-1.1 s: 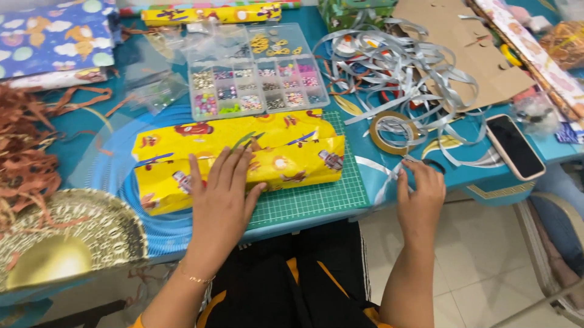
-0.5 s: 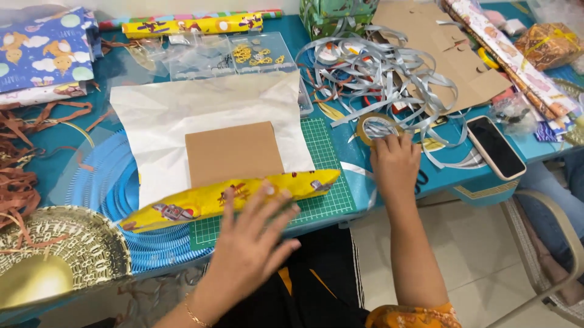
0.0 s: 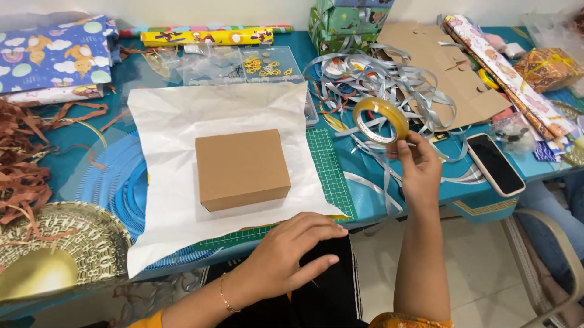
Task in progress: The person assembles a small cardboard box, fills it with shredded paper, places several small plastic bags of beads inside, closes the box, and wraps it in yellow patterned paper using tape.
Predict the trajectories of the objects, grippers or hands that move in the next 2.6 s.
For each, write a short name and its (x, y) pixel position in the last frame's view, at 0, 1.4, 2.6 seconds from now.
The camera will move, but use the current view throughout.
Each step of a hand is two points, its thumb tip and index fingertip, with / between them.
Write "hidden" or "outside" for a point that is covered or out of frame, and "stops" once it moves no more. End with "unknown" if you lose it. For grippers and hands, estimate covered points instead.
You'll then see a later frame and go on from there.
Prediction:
roll of clear yellowish tape: (381, 121) (333, 167) (345, 160)
left hand: (336, 258)/(344, 233) (330, 164)/(332, 162) (345, 154)/(346, 153)
right hand: (402, 142)/(402, 132) (348, 157)/(342, 153) (341, 166)/(349, 146)

